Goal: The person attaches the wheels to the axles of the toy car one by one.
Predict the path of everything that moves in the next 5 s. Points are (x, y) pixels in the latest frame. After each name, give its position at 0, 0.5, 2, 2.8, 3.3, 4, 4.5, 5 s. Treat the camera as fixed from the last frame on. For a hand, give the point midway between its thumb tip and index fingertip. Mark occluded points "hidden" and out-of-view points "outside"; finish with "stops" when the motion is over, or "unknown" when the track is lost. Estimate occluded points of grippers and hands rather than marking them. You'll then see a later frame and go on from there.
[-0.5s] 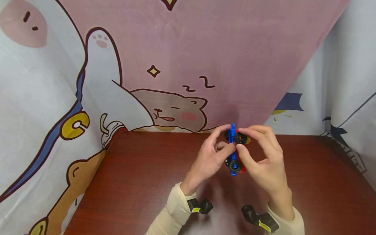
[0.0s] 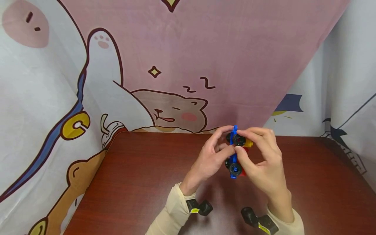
red, yellow and blue toy block car: (236, 153) (237, 155) (235, 155) (223, 147) (233, 147) (241, 142) (231, 137) (222, 156)
black toy wheel: (239, 140) (237, 140) (230, 140) (216, 132) (226, 132) (233, 125) (221, 127) (215, 149)
left hand: (240, 137) (239, 135) (240, 136) (224, 127) (228, 127) (250, 144) (235, 142) (227, 159)
right hand: (242, 141) (239, 142) (239, 133) (241, 138) (240, 147) (251, 142) (243, 141) (233, 157)

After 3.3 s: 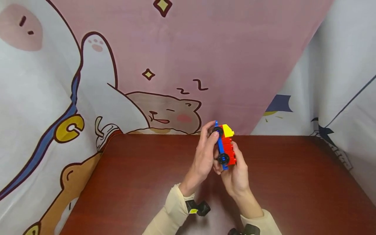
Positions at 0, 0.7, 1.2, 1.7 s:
red, yellow and blue toy block car: (225, 146) (233, 141) (223, 137) (216, 156)
black toy wheel: (218, 132) (225, 125) (214, 127) (208, 148)
left hand: (220, 127) (241, 143) (227, 141) (220, 158)
right hand: (231, 146) (242, 141) (234, 140) (226, 156)

